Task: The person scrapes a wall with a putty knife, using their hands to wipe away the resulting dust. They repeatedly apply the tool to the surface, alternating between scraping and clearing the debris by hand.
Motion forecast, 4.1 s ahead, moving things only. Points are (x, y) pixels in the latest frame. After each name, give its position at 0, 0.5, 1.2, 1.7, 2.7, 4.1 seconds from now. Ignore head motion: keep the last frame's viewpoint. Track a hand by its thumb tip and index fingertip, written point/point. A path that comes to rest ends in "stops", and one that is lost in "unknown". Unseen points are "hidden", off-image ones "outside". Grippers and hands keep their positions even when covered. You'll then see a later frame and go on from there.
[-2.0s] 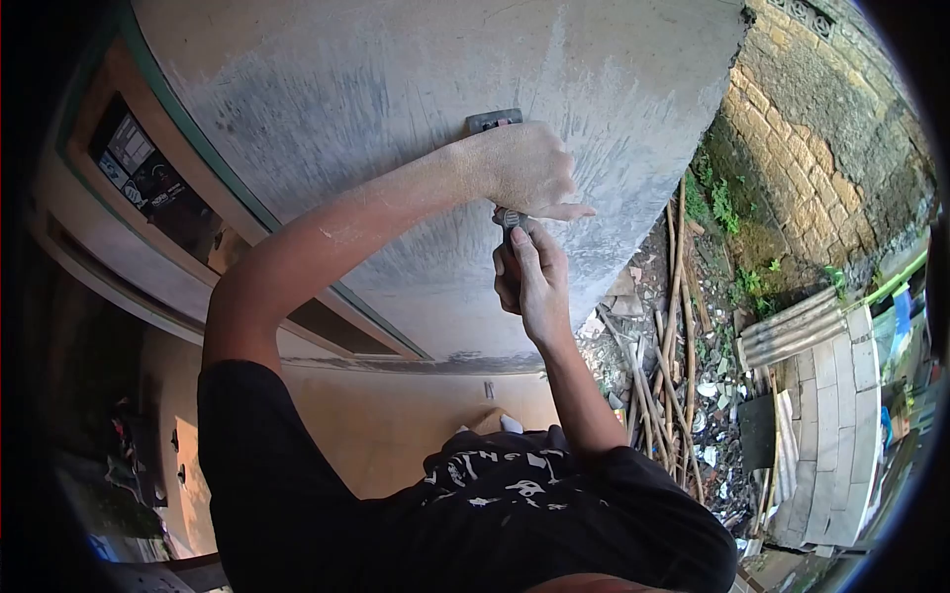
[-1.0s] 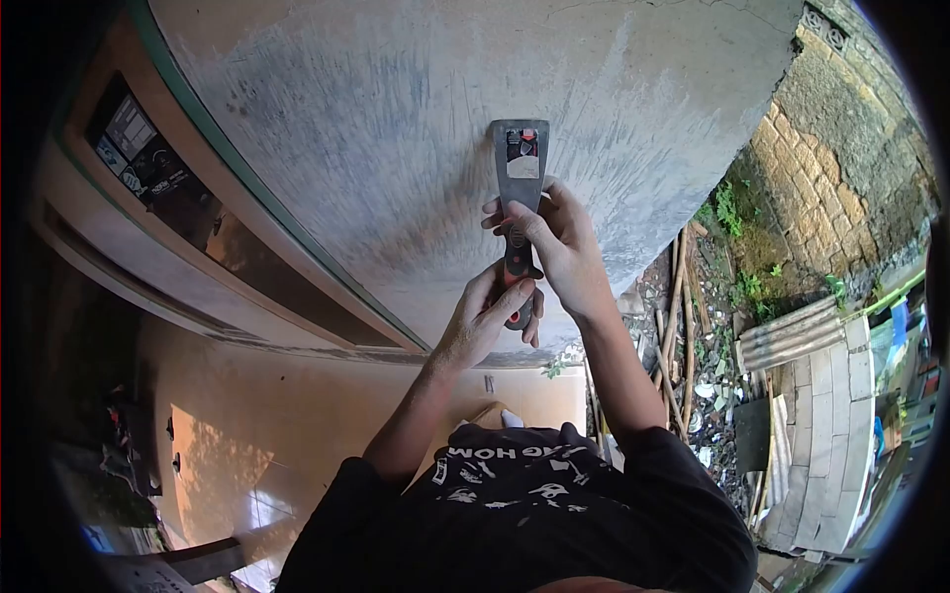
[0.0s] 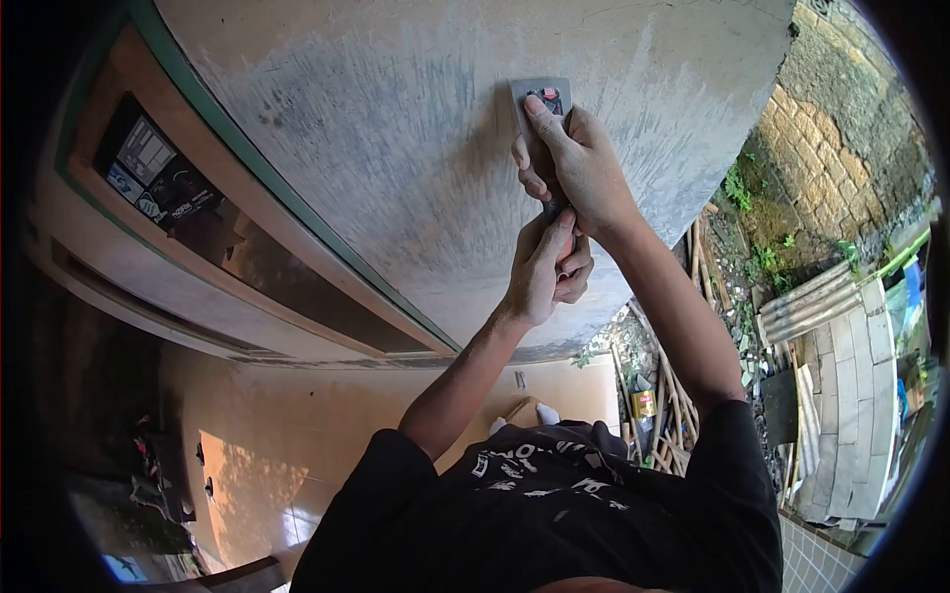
putty knife with red and black handle: (552, 175) (556, 181) (568, 186) (554, 192) (537, 205) (542, 213)
left hand: (562, 208)/(579, 235) (552, 224)/(580, 249) (573, 225)/(580, 268) (557, 227)/(557, 275) (542, 241)/(537, 277) (538, 247)/(550, 286)
right hand: (535, 100)/(532, 142) (541, 113)/(539, 157) (536, 125)/(553, 177) (533, 129)/(540, 179) (517, 136)/(528, 184) (516, 147)/(524, 198)

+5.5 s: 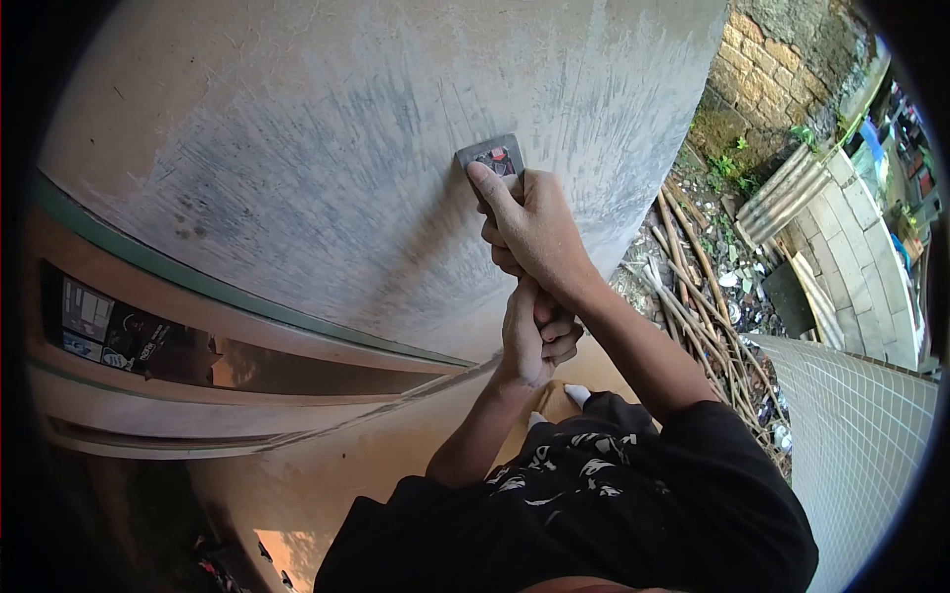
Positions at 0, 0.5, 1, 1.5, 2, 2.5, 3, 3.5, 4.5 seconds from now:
putty knife with red and black handle: (521, 237) (526, 224) (510, 199) (509, 207) (489, 206) (534, 239) (507, 230) (502, 239) (517, 236)
left hand: (523, 261)/(535, 316) (527, 248)/(547, 301) (519, 233)/(535, 289) (511, 243)/(543, 297) (486, 238)/(525, 297) (507, 345)/(540, 321) (520, 315)/(523, 271) (514, 317)/(532, 279) (514, 314)/(543, 274)
right hand: (474, 167)/(497, 219) (475, 151)/(506, 211) (459, 140)/(493, 206) (454, 139)/(485, 201) (433, 151)/(473, 213) (533, 268)/(522, 294) (527, 251)/(496, 287) (509, 265)/(506, 306) (526, 254)/(520, 293)

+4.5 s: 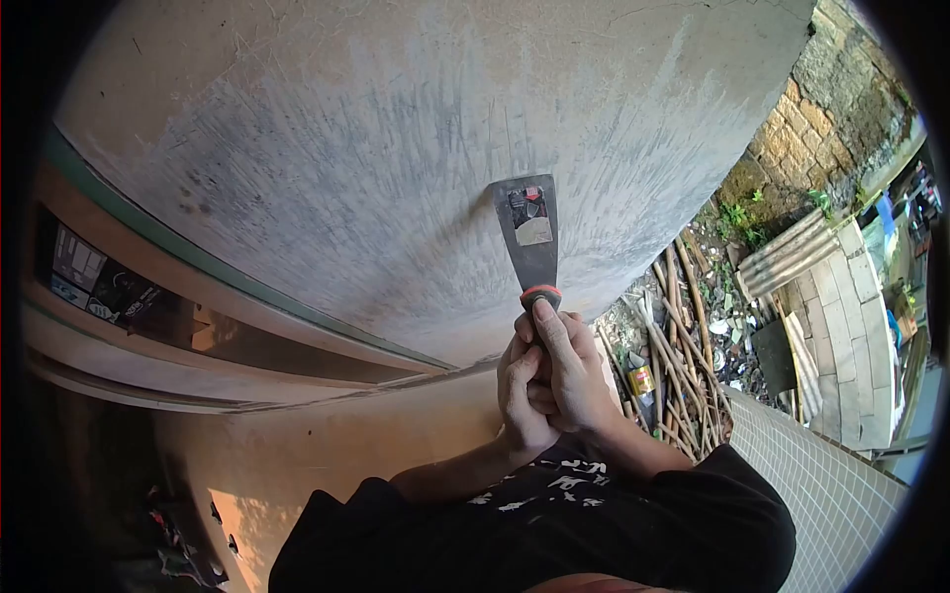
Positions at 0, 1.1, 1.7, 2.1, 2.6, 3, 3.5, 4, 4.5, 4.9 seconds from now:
putty knife with red and black handle: (536, 274) (527, 277) (512, 235) (529, 268) (530, 238) (568, 265) (580, 264) (582, 274) (570, 295) (567, 293)
left hand: (517, 351)/(553, 315) (515, 331)/(560, 301) (497, 311)/(519, 287) (512, 304)/(554, 288) (517, 306)/(556, 292) (550, 321)/(574, 297) (570, 292)/(595, 285) (570, 306)/(591, 308) (564, 320)/(581, 309) (566, 318)/(583, 308)
right hand: (543, 297)/(528, 333) (538, 295)/(517, 338) (524, 272)/(496, 315) (533, 301)/(506, 325) (539, 271)/(515, 298) (578, 294)/(558, 317) (594, 277)/(561, 302) (595, 295)/(568, 317) (581, 307)/(570, 341) (578, 304)/(560, 332)

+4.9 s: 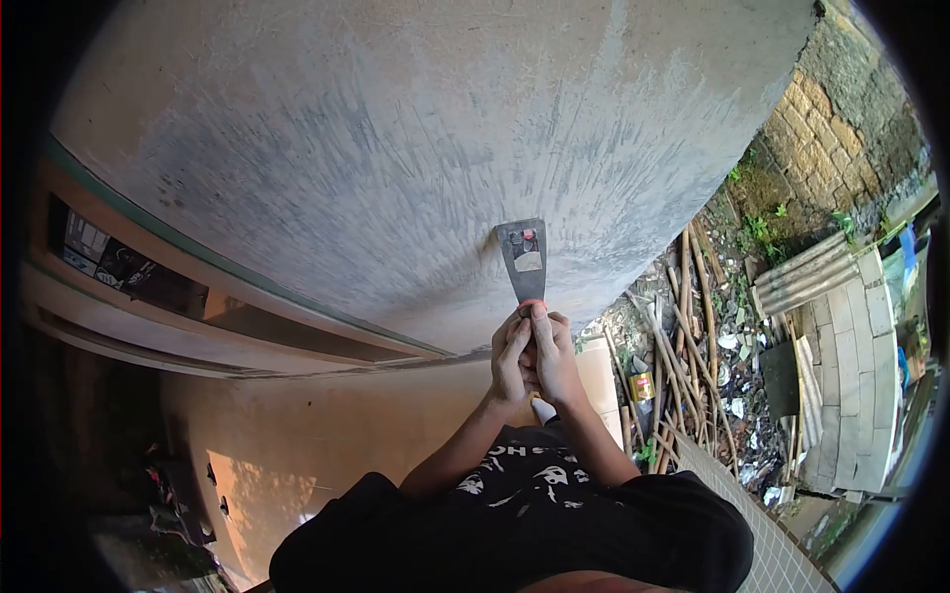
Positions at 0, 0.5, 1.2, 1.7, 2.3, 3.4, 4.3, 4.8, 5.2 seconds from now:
putty knife with red and black handle: (530, 295) (516, 276) (559, 285) (566, 282) (570, 291) (571, 293) (577, 313) (571, 269) (574, 252)
left hand: (524, 321)/(546, 313) (511, 301)/(536, 296) (552, 314)/(574, 305) (553, 304)/(582, 298) (562, 311)/(588, 306) (564, 313)/(580, 312) (567, 328)/(582, 323) (567, 292)/(587, 288) (561, 278)/(585, 271)
right hand: (541, 307)/(522, 335) (524, 290)/(512, 328) (570, 302)/(543, 325) (578, 296)/(555, 334) (583, 305)/(559, 330) (586, 300)/(566, 330) (585, 324)/(572, 360) (578, 288)/(561, 332) (583, 265)/(561, 311)

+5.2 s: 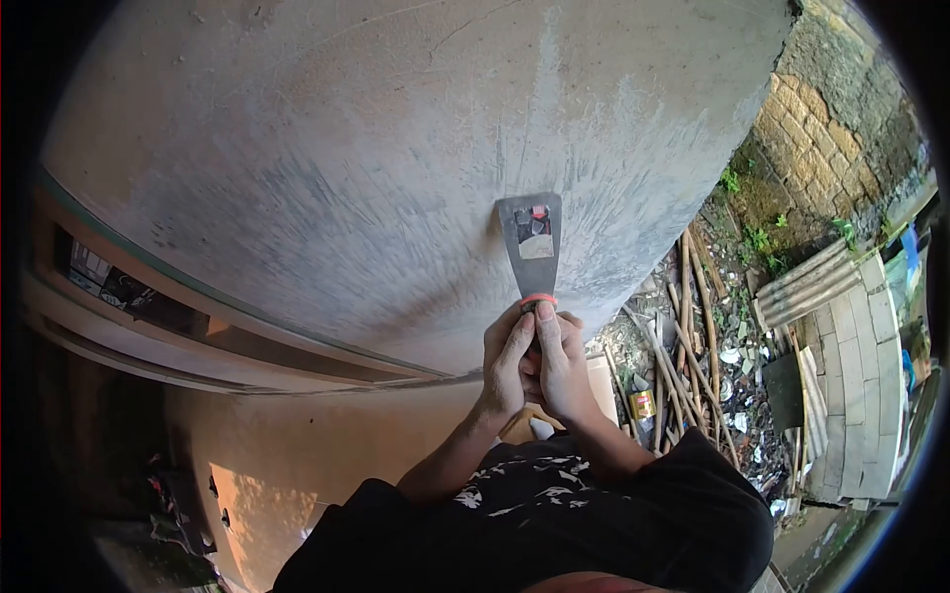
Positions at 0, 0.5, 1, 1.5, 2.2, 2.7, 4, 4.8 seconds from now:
putty knife with red and black handle: (537, 289) (539, 310) (582, 313) (649, 284) (629, 272) (518, 300) (505, 278) (502, 317)
left hand: (523, 316)/(550, 307) (526, 333)/(553, 326) (542, 360)/(552, 344) (633, 350)/(676, 344) (612, 329)/(620, 271) (510, 369)/(506, 299) (492, 338)/(497, 298) (501, 360)/(501, 316)
right hand: (545, 303)/(525, 348) (543, 325)/(523, 357) (577, 347)/(567, 332) (633, 338)/(672, 285) (644, 314)/(625, 308) (538, 343)/(516, 359) (511, 332)/(501, 325) (511, 354)/(501, 352)

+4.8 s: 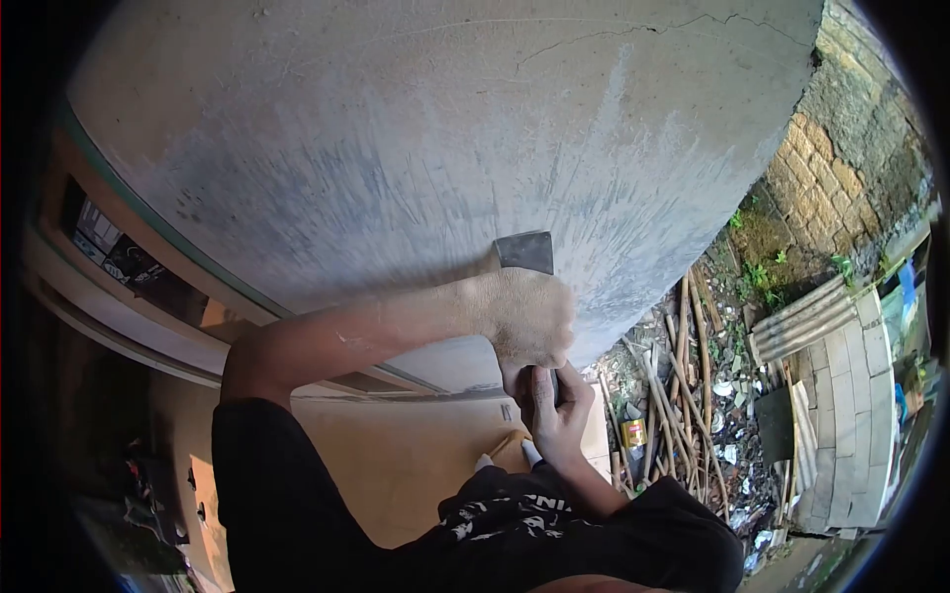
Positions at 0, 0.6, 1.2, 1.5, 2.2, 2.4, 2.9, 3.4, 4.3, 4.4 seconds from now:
putty knife with red and black handle: (530, 328) (540, 325) (540, 306) (545, 324) (546, 307) (541, 288) (526, 266) (523, 287) (645, 343) (665, 343)
left hand: (525, 370)/(529, 326) (528, 391)/(535, 340) (522, 364)/(537, 322) (522, 372)/(533, 334) (528, 368)/(536, 321) (524, 358)/(535, 311) (512, 341)/(516, 282) (513, 359)/(517, 302) (617, 362)/(624, 336) (654, 356)/(658, 335)
right hand: (539, 362)/(527, 361) (552, 367)/(537, 370) (546, 350)/(537, 343) (548, 364)/(538, 360) (558, 345)/(546, 356) (548, 333)/(539, 335) (538, 316)/(525, 323) (531, 343)/(512, 337) (653, 387)/(672, 366) (688, 380)/(674, 370)

